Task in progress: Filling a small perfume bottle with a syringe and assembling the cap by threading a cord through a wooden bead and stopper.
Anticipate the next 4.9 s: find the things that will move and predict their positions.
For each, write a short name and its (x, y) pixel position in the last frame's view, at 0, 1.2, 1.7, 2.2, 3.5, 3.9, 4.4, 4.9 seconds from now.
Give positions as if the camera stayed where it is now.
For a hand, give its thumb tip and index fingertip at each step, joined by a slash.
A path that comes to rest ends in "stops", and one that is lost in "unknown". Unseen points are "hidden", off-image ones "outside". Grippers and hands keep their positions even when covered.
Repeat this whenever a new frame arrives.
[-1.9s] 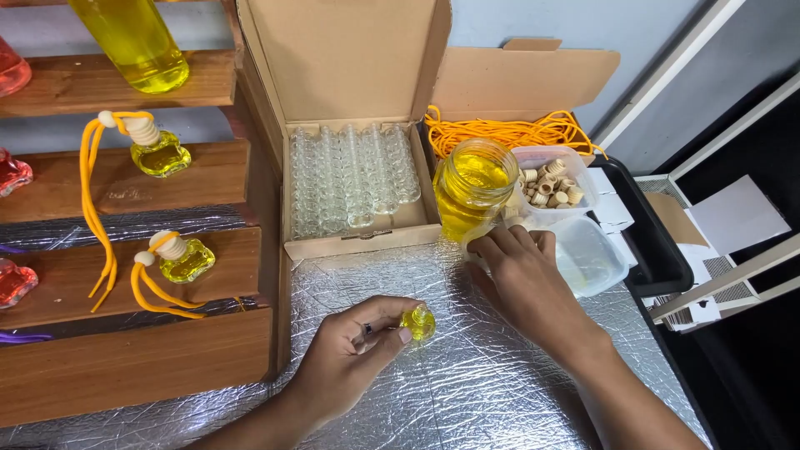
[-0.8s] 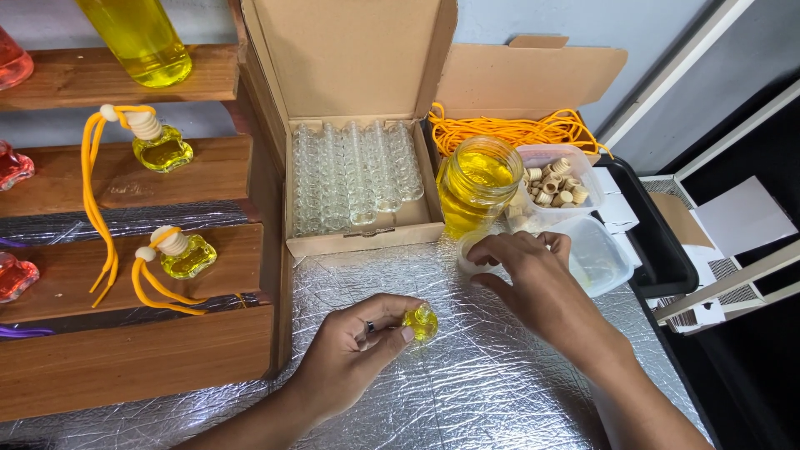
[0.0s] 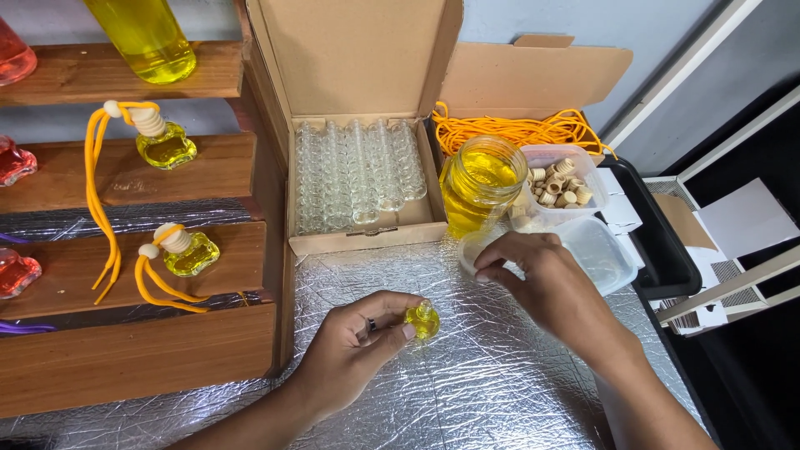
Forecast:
small glass perfume bottle with yellow liquid: (422, 320) (423, 324) (424, 328) (413, 309) (418, 320) (417, 316) (407, 303) (398, 292)
tiny clear plastic stopper: (480, 274) (425, 305) (426, 311) (412, 286) (416, 298) (416, 294) (404, 284) (395, 274)
left hand: (415, 332)/(427, 307) (417, 335)/(427, 309) (416, 339)/(428, 313) (405, 320)/(413, 290) (411, 334)/(416, 299) (409, 329)/(415, 295) (409, 322)/(413, 298) (398, 309)/(396, 278)
right hand: (478, 280)/(476, 272) (438, 319)/(424, 309) (439, 321)/(425, 309) (413, 357)/(411, 280) (416, 343)/(418, 294) (415, 339)/(418, 292) (412, 350)/(410, 282) (459, 285)/(469, 242)

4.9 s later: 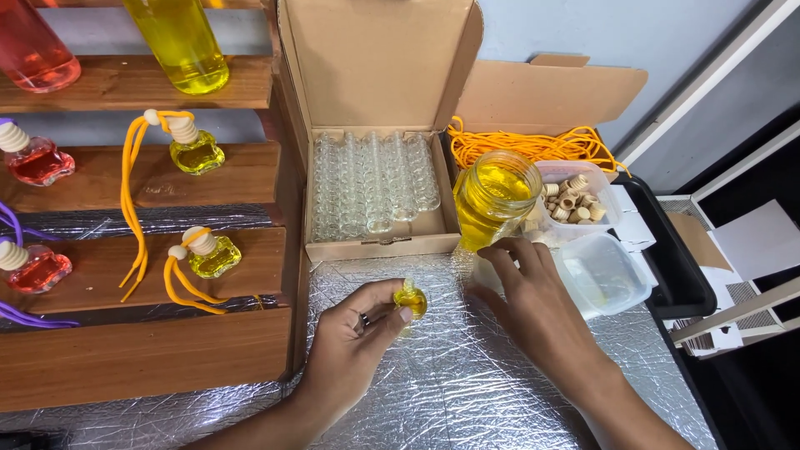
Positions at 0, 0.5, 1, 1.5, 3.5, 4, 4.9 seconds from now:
small glass perfume bottle with yellow liquid: (410, 301) (413, 305) (419, 317) (420, 330) (444, 298) (434, 299) (477, 275)
tiny clear plastic stopper: (408, 284) (411, 289) (419, 298) (421, 308) (448, 278) (439, 279) (485, 252)
dark gray cleaning cloth: hidden hidden hidden hidden outside outside (460, 410)
left hand: (410, 318)/(409, 287) (410, 322)/(413, 290) (415, 329)/(402, 293) (422, 329)/(411, 300) outside unknown
right hand: (470, 297)/(481, 254) (445, 307)/(451, 259) (416, 349)/(417, 296) (416, 362)/(424, 308) (438, 329)/(446, 274) (433, 324)/(437, 274) (463, 298)/(491, 251)

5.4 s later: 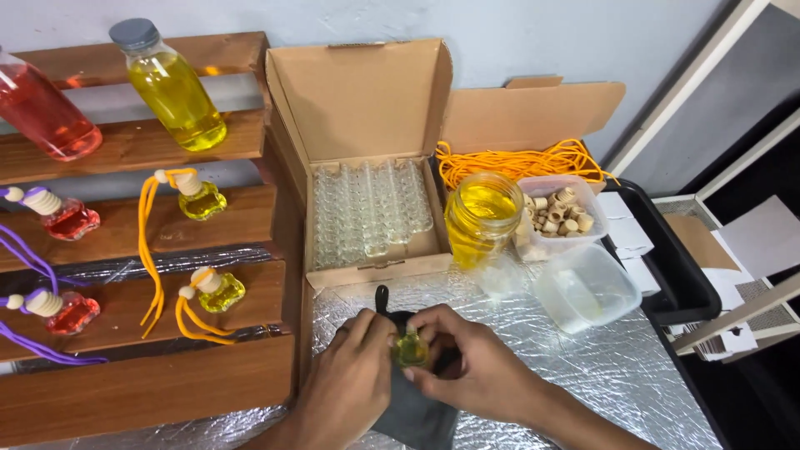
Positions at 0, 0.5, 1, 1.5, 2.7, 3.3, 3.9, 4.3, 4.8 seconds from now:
small glass perfume bottle with yellow liquid: (411, 349) (424, 340) (418, 338) (418, 334) (416, 344) (413, 325) (409, 330) (398, 335) (400, 324)
dark gray cleaning cloth: (415, 387) (418, 348) (410, 348) (404, 353) (398, 354) (408, 362) (401, 365) (395, 363) (394, 360)
left hand: (387, 346)/(389, 341) (392, 335)/(386, 333) (383, 335)/(396, 328) (402, 345)/(405, 343) (393, 346)/(397, 348) (398, 346)/(405, 324) (405, 349)/(393, 349) (406, 357)/(405, 331) (396, 343)/(411, 315)
right hand: (412, 374)/(409, 329) (437, 363)/(403, 325) (427, 355)/(411, 328) (427, 349)/(400, 313) (418, 348)/(430, 356) (426, 327)/(424, 323) (424, 333)/(420, 325) (411, 353)/(406, 338) (411, 349)/(406, 329)

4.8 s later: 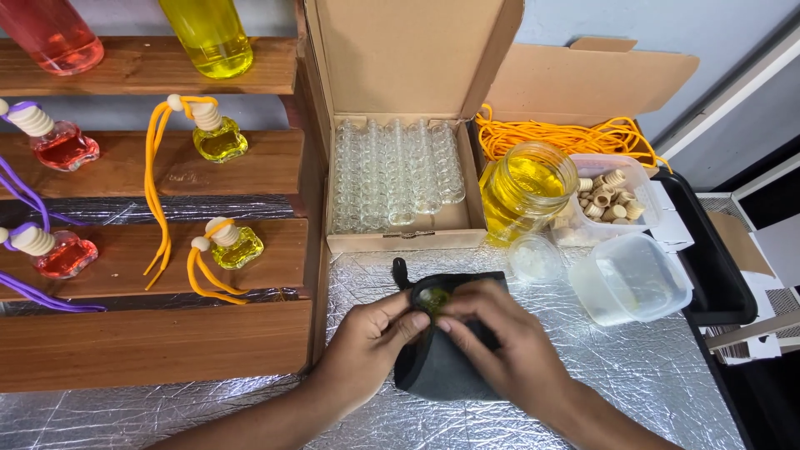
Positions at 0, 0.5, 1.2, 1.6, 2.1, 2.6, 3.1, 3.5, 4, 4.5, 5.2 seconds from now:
small glass perfume bottle with yellow liquid: (434, 301) (431, 305) (433, 315) (437, 320) (450, 327) (447, 328) (445, 325) stops
left hand: (427, 322)/(443, 293) (439, 331)/(423, 320) (430, 326)/(437, 311) (415, 313)/(439, 292) (441, 347)/(449, 308) (442, 349)/(442, 324) (440, 336)/(440, 323) (447, 347)/(455, 309) (415, 309)/(448, 300) (441, 339)/(439, 317) (423, 310)/(434, 317)
right hand: (446, 330)/(442, 308) (446, 333)/(433, 290) (447, 335)/(426, 294) (463, 322)/(452, 306) (453, 317)/(456, 319) (456, 309)/(460, 320) (451, 326)/(450, 319) (451, 337)/(447, 318) (473, 318)/(461, 298) (458, 325)/(445, 307) (461, 321)/(451, 300)

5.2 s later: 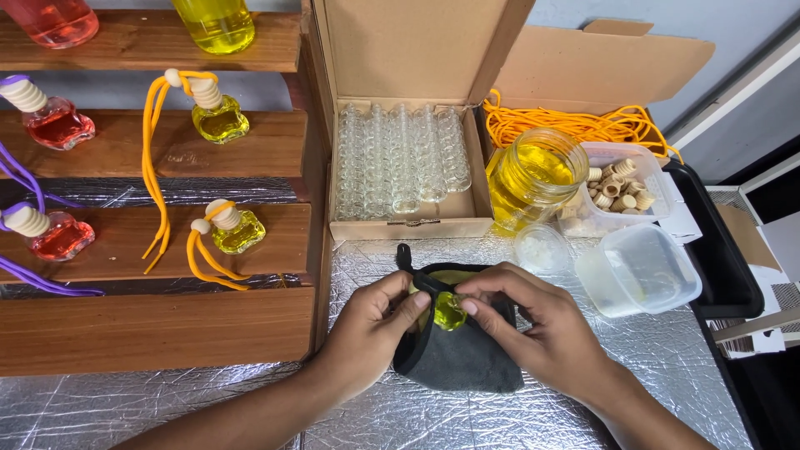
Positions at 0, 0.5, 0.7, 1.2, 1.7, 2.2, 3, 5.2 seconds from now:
small glass perfume bottle with yellow liquid: (450, 311) (448, 311) (455, 328) (449, 320) (450, 316) (457, 312) (496, 276) (463, 271)
left hand: (428, 301)/(438, 308) (430, 306)/(450, 305) (446, 331)/(460, 295) (435, 313)/(438, 309) (430, 312)/(447, 295) (437, 317)/(451, 297) (463, 395)/(464, 383) (316, 424)/(319, 416)
right hand: (468, 313)/(457, 290) (470, 319)/(456, 297) (470, 321)/(450, 309) (464, 319)/(449, 296) (471, 319)/(465, 304) (472, 312)/(476, 306) (520, 263)/(521, 273) (737, 183)/(720, 200)

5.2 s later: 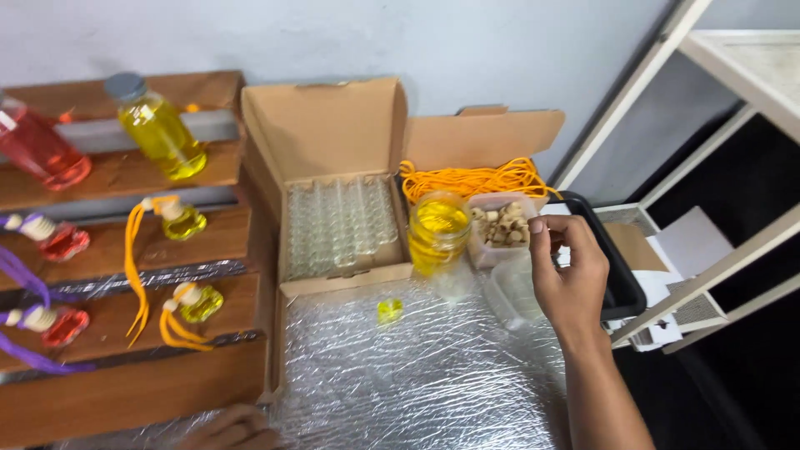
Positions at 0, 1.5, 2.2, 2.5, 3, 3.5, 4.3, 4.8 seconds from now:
wooden bottle cap: hidden (498, 211) (410, 300) (397, 309) (380, 321) (408, 346) (414, 363) (412, 359)
orange cord: hidden hidden hidden hidden hidden hidden (463, 171) (476, 139)
left hand: outside/(281, 448) (432, 402)/(413, 406) (380, 317)/(400, 308) (389, 330)/(390, 321) (376, 322)/(386, 323) (406, 354)/(415, 340) (422, 376)/(423, 360) (418, 370)/(419, 357)
right hand: (539, 223)/(536, 234) (508, 215)/(490, 211) (423, 299)/(399, 301) (390, 335)/(382, 337) (414, 337)/(393, 318) (491, 211)/(483, 205) (462, 180)/(458, 172) (475, 141)/(471, 140)

